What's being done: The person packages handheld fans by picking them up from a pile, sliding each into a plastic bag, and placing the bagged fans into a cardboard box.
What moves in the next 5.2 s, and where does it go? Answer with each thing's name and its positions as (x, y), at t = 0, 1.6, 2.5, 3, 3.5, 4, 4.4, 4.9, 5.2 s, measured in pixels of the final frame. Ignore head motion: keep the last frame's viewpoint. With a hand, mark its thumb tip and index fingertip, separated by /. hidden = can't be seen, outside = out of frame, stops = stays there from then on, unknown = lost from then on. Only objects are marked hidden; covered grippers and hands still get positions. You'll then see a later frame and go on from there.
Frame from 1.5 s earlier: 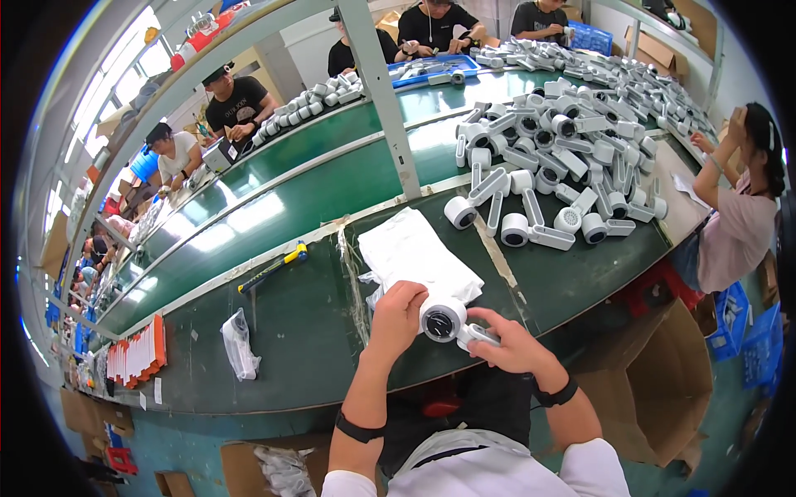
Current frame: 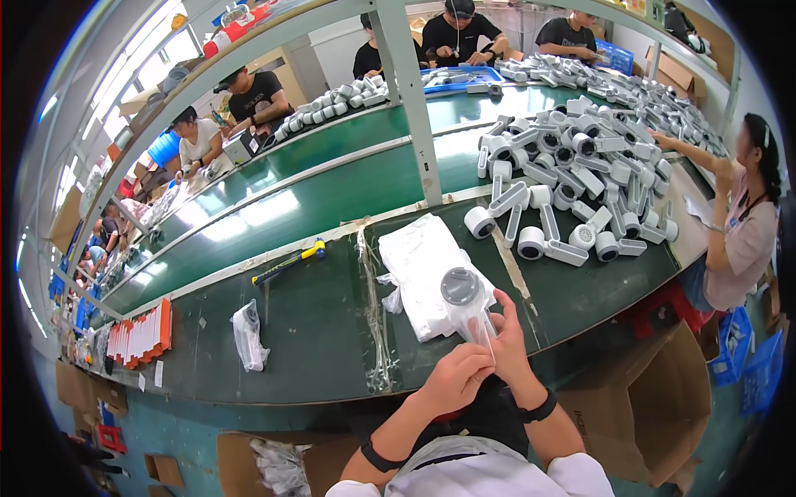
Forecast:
white handheld fan: (466, 302) (306, 320) (267, 337) stops
clear plastic bag: (465, 304) (313, 323) (269, 340) stops
white handheld fan: (547, 247) (547, 247) (547, 247) (547, 247) (547, 247) (547, 247) (547, 247) (554, 261) (531, 300)
left hand: (490, 366)/(489, 361) (327, 344)/(314, 336) (274, 364)/(259, 353) (265, 368)/(262, 365) (281, 379)/(270, 369) (275, 376)/(271, 370) (373, 347)/(367, 330) (452, 321)/(448, 315) (454, 316)/(449, 310)
right hand: (475, 322)/(494, 293) (440, 365)/(441, 359) (448, 356)/(451, 355) (448, 357)/(451, 357) (446, 360)/(449, 360) (439, 364)/(442, 362) (567, 260)/(576, 238) (552, 285)/(558, 276) (517, 327)/(521, 316)

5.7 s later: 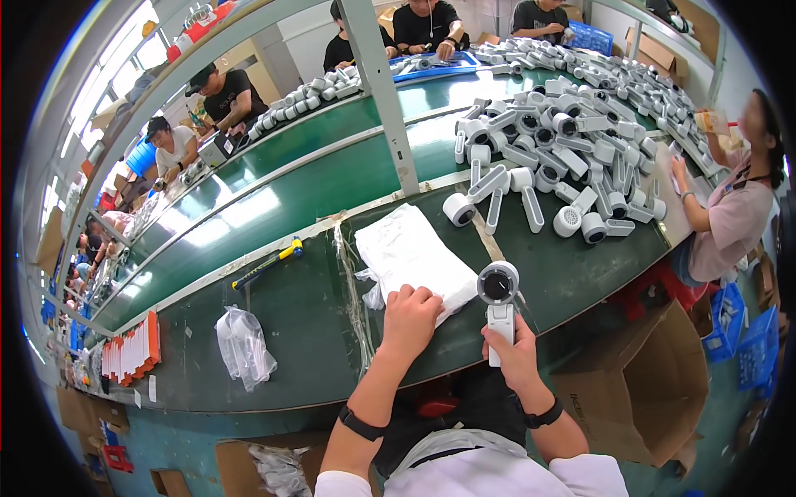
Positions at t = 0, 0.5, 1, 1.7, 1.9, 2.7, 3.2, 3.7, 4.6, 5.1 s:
white handheld fan: (499, 303) (496, 300) (501, 288) (496, 277) (491, 274) (513, 279) (532, 336) (482, 357) (475, 319) (468, 314)
clear plastic bag: (415, 262) (417, 265) (421, 270) (424, 278) (424, 280) (430, 277) (436, 281) (434, 282) (461, 314) (468, 318)
left hand: (441, 309)/(436, 305) (437, 292)/(433, 290) (445, 308)/(444, 304) (435, 314)/(435, 309) (454, 326)/(451, 315) (450, 309)/(448, 304) (461, 310)/(460, 304) (457, 322)/(455, 314) (484, 371)/(500, 362) (447, 346)/(433, 322)
right hand: (487, 331)/(491, 321) (477, 330)/(483, 320) (468, 325)/(484, 305) (470, 313)/(486, 294) (475, 314)/(489, 292) (480, 315)/(498, 299) (524, 370)/(526, 337) (505, 368)/(494, 319) (483, 350)/(512, 303) (489, 325)/(478, 313)

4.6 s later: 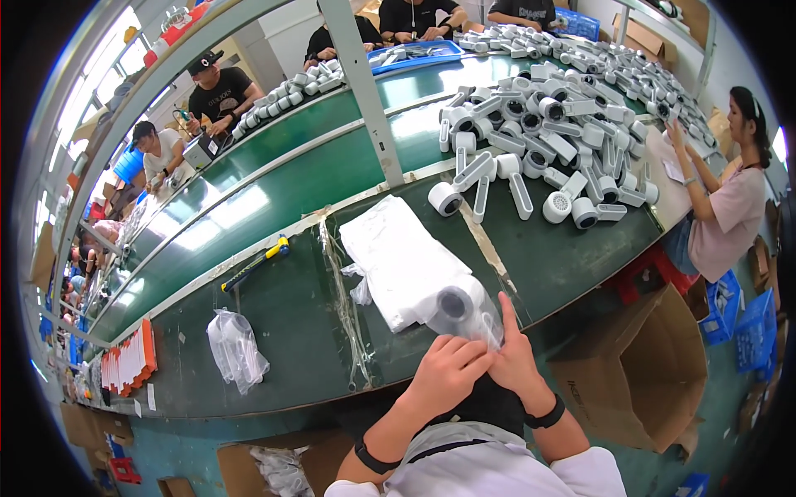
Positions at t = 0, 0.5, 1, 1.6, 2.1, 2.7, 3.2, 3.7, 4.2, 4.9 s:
white handheld fan: (464, 312) (456, 307) (376, 333) (330, 313) (260, 330) (253, 340) stops
clear plastic bag: (449, 307) (456, 311) (382, 334) (335, 314) (261, 330) (253, 342) stops
white handheld fan: (515, 180) (515, 180) (515, 180) (515, 180) (515, 180) (515, 180) (519, 179) (514, 270) (485, 280) (462, 319)
left hand: (476, 365)/(491, 354) (437, 341)/(421, 316) (371, 329)/(390, 314) (359, 337)/(344, 318) (275, 360)/(256, 354) (354, 346)/(340, 332) (430, 313)/(422, 304) (413, 302)/(411, 301) (412, 285)/(409, 281) (410, 289)/(407, 287)
right hand: (474, 343)/(501, 294) (478, 317)/(467, 305) (437, 325)/(438, 317) (437, 347)/(436, 337) (445, 339)/(447, 337) (506, 250)/(511, 244) (521, 208)/(524, 203) (495, 323)/(490, 295) (454, 323)/(466, 301) (467, 342)/(461, 329)

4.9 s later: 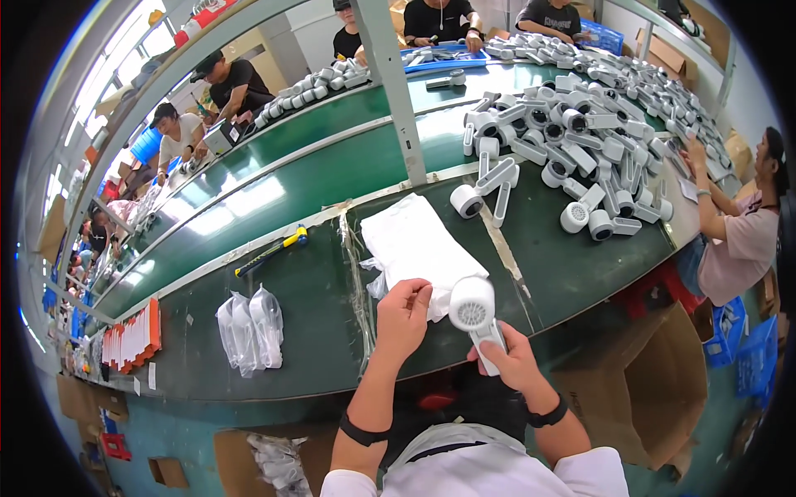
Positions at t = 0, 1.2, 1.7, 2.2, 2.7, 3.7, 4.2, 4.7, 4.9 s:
white handheld fan: (479, 319) (464, 326) (458, 320) (462, 300) (463, 306) (454, 305) (461, 297) (424, 319) (390, 325)
clear plastic bag: (423, 258) (427, 257) (425, 257) (428, 264) (431, 261) (434, 274) (450, 293) (429, 325) (399, 331)
left hand: (430, 286)/(427, 284) (432, 307)/(433, 297) (426, 310)/(431, 298) (439, 314)/(435, 299) (438, 297)/(427, 288) (443, 316)/(441, 312) (479, 358)/(485, 351) (427, 325)/(434, 312) (388, 325)/(398, 311)
right hand: (481, 343)/(476, 329) (486, 342)/(485, 292) (480, 335)/(469, 293) (473, 324)/(470, 291) (474, 329)/(470, 296) (464, 324)/(480, 290) (474, 311)/(494, 276) (449, 330)/(437, 314) (441, 331)/(435, 326)

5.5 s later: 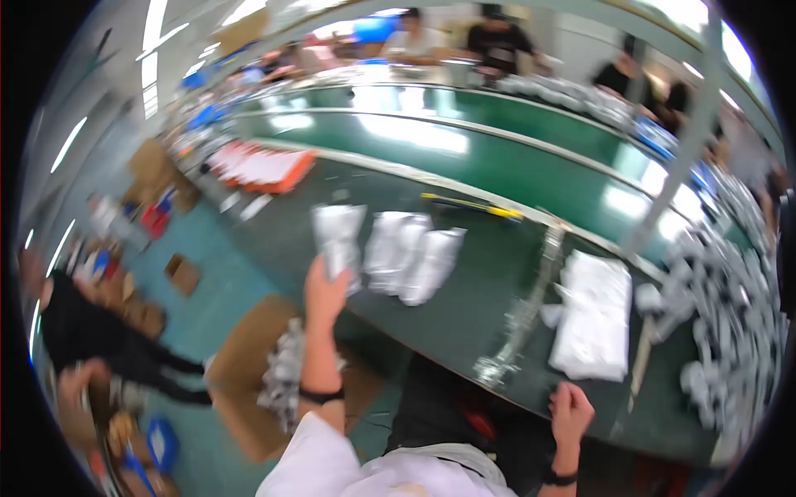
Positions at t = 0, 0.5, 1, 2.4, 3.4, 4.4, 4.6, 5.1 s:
white handheld fan: (338, 242) (387, 229) (377, 235) stops
clear plastic bag: (338, 244) (387, 226) (377, 235) stops
white handheld fan: hidden hidden hidden (694, 380) (630, 419) (610, 414) (594, 405) (584, 406)
left hand: (347, 271)/(336, 253) (385, 246)/(374, 235) (473, 291)/(464, 273) (583, 376)/(591, 366) (591, 366)/(589, 363) (610, 352)/(612, 349) (598, 344)/(597, 343) (598, 357)/(597, 352)
right hand: (562, 386)/(559, 386) (577, 383)/(575, 384) (576, 385)/(574, 386) (692, 397)/(696, 375) (607, 419)/(618, 405) (605, 409)/(600, 407) (588, 413)/(588, 405) (571, 423)/(602, 391)

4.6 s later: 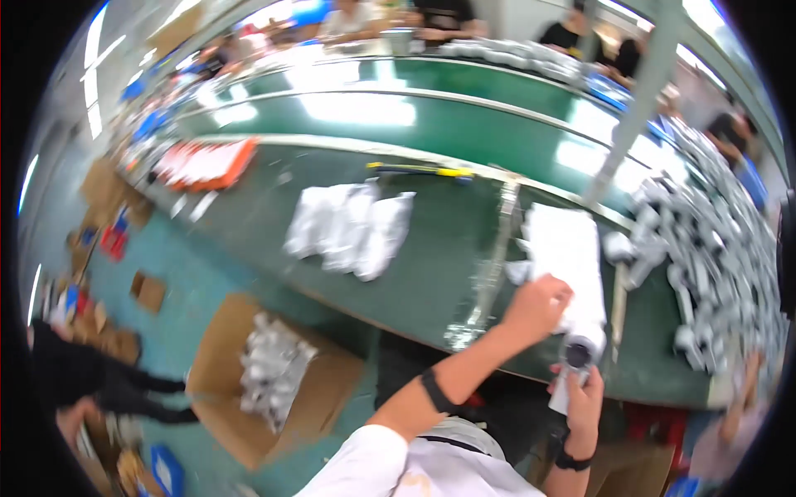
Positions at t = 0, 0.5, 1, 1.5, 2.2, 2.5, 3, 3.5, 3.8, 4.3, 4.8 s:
white handheld fan: (575, 362) (557, 365) (551, 355) (564, 379) (608, 344) (610, 346) (569, 393) (568, 366) (572, 359) (584, 348) (556, 331)
clear plastic bag: (566, 271) (578, 282) (583, 280) (584, 281) (582, 293) (584, 294) (591, 296) (588, 293) (581, 303) (594, 339) (565, 336)
left hand: (567, 296)/(566, 295) (570, 310)/(568, 305) (567, 322)/(570, 318) (568, 306)/(570, 302) (573, 321)/(572, 321) (578, 337)/(575, 331) (585, 328)/(585, 325) (580, 331)/(585, 330) (584, 353)/(586, 350) (566, 397)/(576, 395) (549, 338)/(558, 331)
right hand: (569, 369)/(568, 360) (554, 382)/(580, 343) (551, 372)/(578, 332) (560, 399)/(580, 350) (585, 347)/(599, 343) (592, 358)/(610, 349) (566, 411)/(593, 370) (561, 385)/(570, 348) (562, 372)/(578, 353) (572, 354)/(603, 335) (571, 347)/(569, 331)

